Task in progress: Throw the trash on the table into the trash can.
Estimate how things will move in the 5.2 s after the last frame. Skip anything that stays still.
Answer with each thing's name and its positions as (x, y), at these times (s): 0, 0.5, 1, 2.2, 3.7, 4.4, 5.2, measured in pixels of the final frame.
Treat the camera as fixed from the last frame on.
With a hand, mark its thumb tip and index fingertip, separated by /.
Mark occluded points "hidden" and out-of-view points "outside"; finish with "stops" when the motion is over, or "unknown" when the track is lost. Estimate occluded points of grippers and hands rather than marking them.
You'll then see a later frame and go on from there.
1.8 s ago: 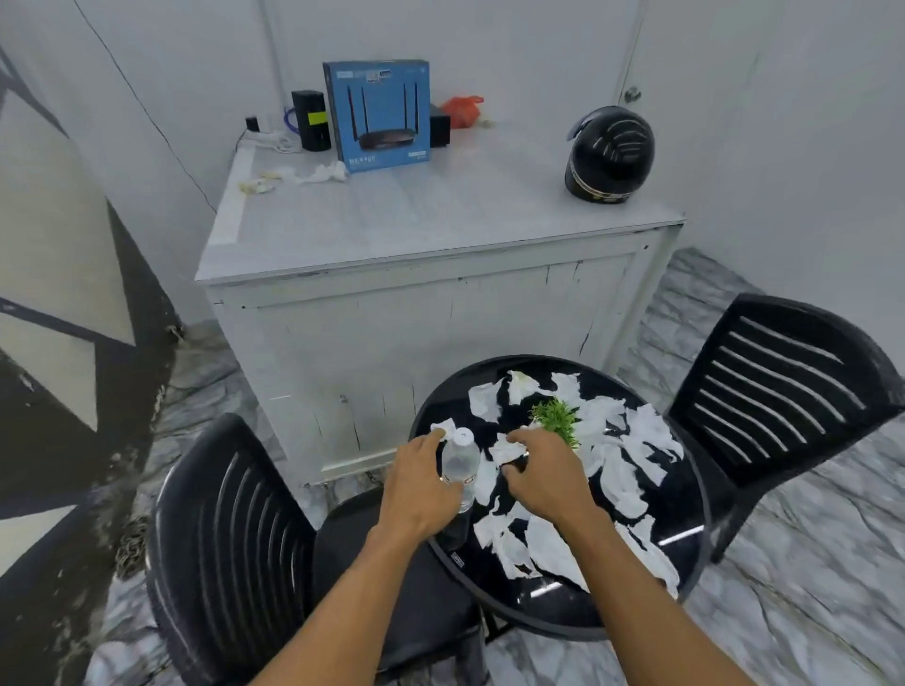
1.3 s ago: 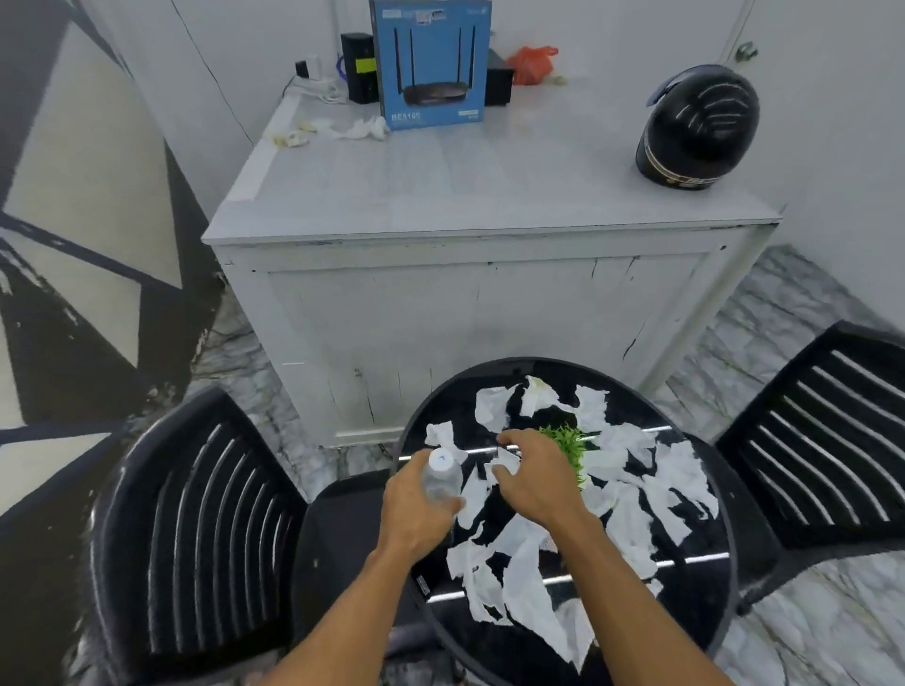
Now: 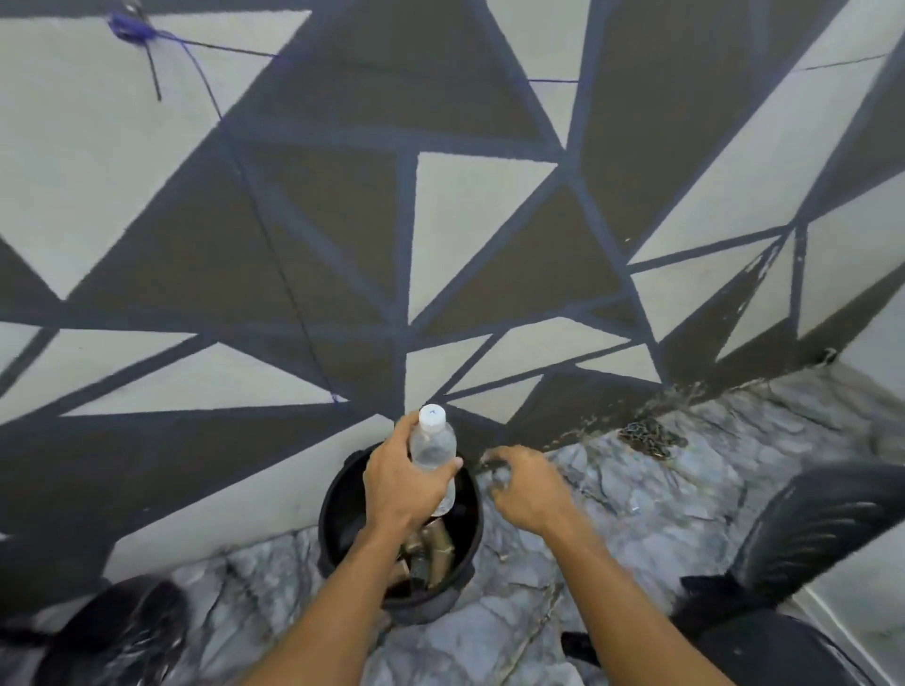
clear plastic bottle with white cap: (433, 455) (347, 479) (366, 465) hidden hidden hidden hidden
left hand: (466, 461)/(429, 415) (373, 473)/(336, 451) (350, 473)/(302, 468) (616, 566)/(634, 529) outside outside outside
right hand: (490, 484)/(488, 455) (412, 474)/(404, 459) (406, 451)/(401, 441) (650, 610)/(673, 586) outside outside outside

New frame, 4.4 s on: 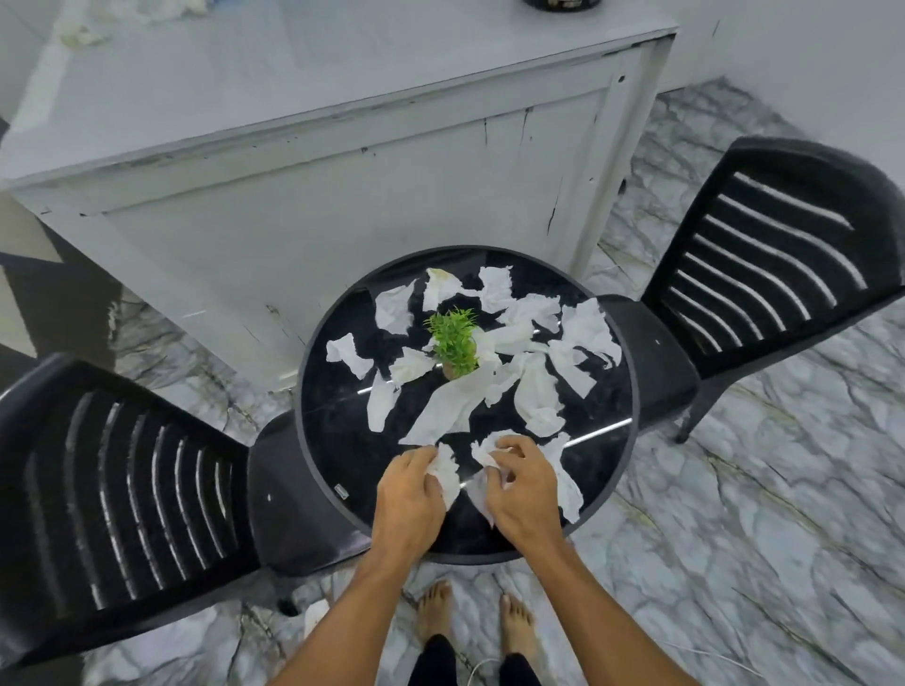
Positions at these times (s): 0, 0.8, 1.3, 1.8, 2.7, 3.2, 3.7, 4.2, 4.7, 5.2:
bunch of torn white tissues: (443, 474) (503, 461) (536, 452) (555, 411) (557, 395) (577, 386) (574, 396) (589, 393) (549, 379) (489, 432)
bunch of torn white tissues: (492, 455) (553, 469) (571, 468) (593, 434) (590, 393) (595, 381) (581, 380) (591, 383) (576, 397) (524, 419)
left hand: (423, 477)/(435, 453) (470, 479)/(475, 458) (500, 463)/(512, 460) (539, 433)/(546, 407) (535, 430)/(540, 427) (554, 414)/(550, 374) (551, 420)/(551, 401) (564, 409)/(565, 405) (544, 408)/(538, 388) (474, 448)/(461, 431)
right hand: (494, 468)/(484, 461) (562, 491)/(545, 487) (571, 490)/(558, 476) (605, 453)/(584, 443) (598, 408)/(582, 410) (597, 412)/(584, 406) (593, 404)/(574, 402) (596, 405)/(571, 387) (582, 403)/(553, 395) (537, 441)/(516, 427)

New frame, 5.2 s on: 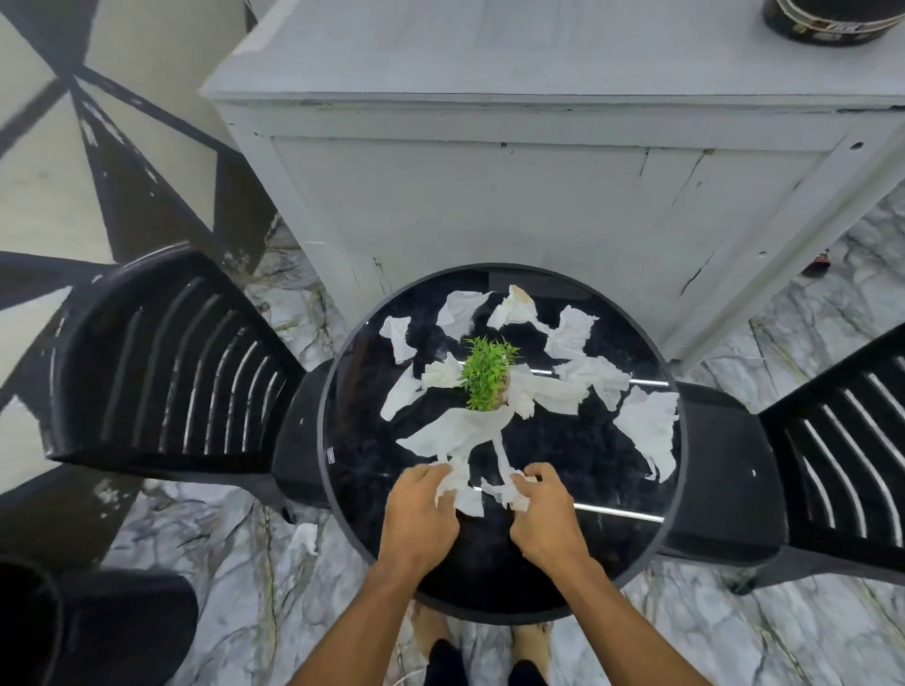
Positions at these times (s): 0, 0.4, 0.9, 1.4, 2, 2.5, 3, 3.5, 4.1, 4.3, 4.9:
bunch of torn white tissues: (458, 484) (438, 454) (360, 457) (119, 562) outside outside outside outside outside stops
bunch of torn white tissues: (508, 488) (496, 503) (402, 473) (184, 518) outside outside outside outside outside outside hidden
left hand: (450, 487)/(448, 463) (432, 462)/(431, 432) (356, 466)/(358, 443) (117, 575)/(105, 553) outside outside outside outside outside outside outside
right hand: (523, 513)/(512, 486) (512, 521)/(504, 528) (416, 490)/(398, 483) (207, 522)/(188, 513) outside outside outside (1, 653)/(9, 644) (27, 634)/(37, 633) outside outside

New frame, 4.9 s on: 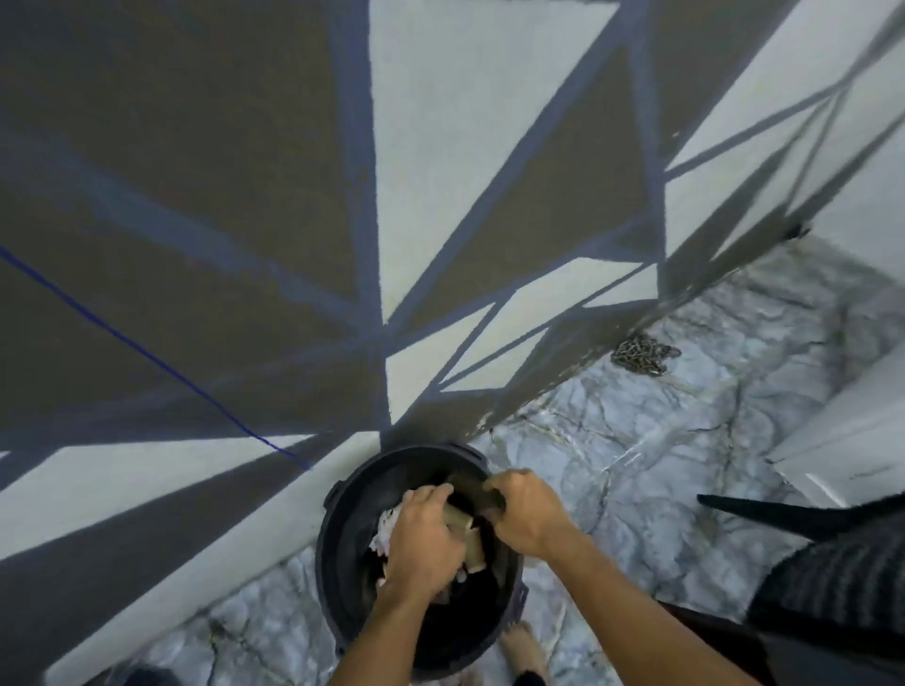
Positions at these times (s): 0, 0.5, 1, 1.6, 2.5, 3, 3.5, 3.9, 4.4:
left hand: (451, 524)/(448, 484) (828, 619)/(851, 560) outside outside outside outside outside outside outside
right hand: (490, 511)/(485, 502) outside outside outside outside outside outside unknown

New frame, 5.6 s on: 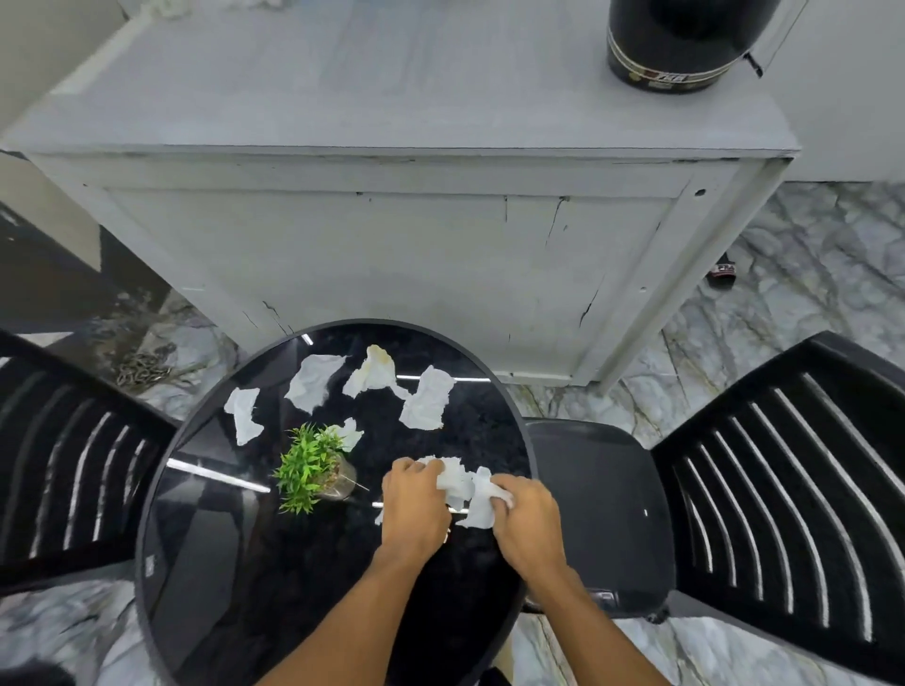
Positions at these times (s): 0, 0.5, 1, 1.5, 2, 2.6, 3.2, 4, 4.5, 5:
wad of white tissue scraps: (451, 481) (377, 368) (386, 342) (374, 333) (315, 363) (233, 394) (298, 338) (437, 491) (382, 539) outside
large crumpled white tissue bunch: (485, 498) (421, 399) (419, 381) (398, 375) (339, 384) (302, 390) (373, 375) (478, 475) (434, 526) outside
left hand: (427, 499)/(442, 477) (366, 380)/(364, 357) (366, 345)/(374, 339) (359, 352)/(366, 350) (325, 397)/(314, 376) (239, 416)/(237, 411) (293, 367)/(294, 373) (458, 535)/(444, 514) (386, 579)/(394, 566) outside
right hand: (501, 500)/(487, 488) (450, 406)/(439, 398) (426, 413)/(426, 420) (416, 403)/(402, 395) (324, 430)/(354, 392) (333, 400)/(317, 402) (400, 384)/(383, 377) (508, 505)/(499, 515) (461, 549)/(440, 535) outside

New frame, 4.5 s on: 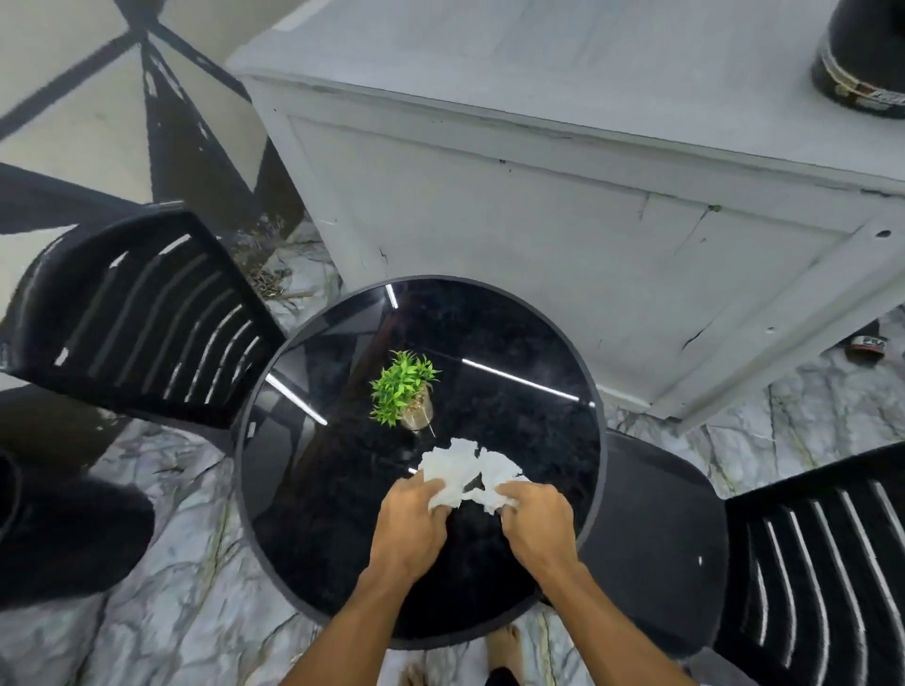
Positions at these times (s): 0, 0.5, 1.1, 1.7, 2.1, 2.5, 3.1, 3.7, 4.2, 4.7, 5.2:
wad of white tissue scraps: (448, 471) (121, 586) outside outside outside outside outside outside hidden hidden hidden
large crumpled white tissue bunch: (496, 478) (222, 538) outside outside outside outside outside outside hidden hidden hidden
left hand: (441, 507)/(451, 500) (133, 619)/(110, 577) outside outside outside outside outside outside outside outside unknown
right hand: (515, 508)/(497, 490) (241, 568)/(243, 563) outside outside outside outside outside outside outside outside outside

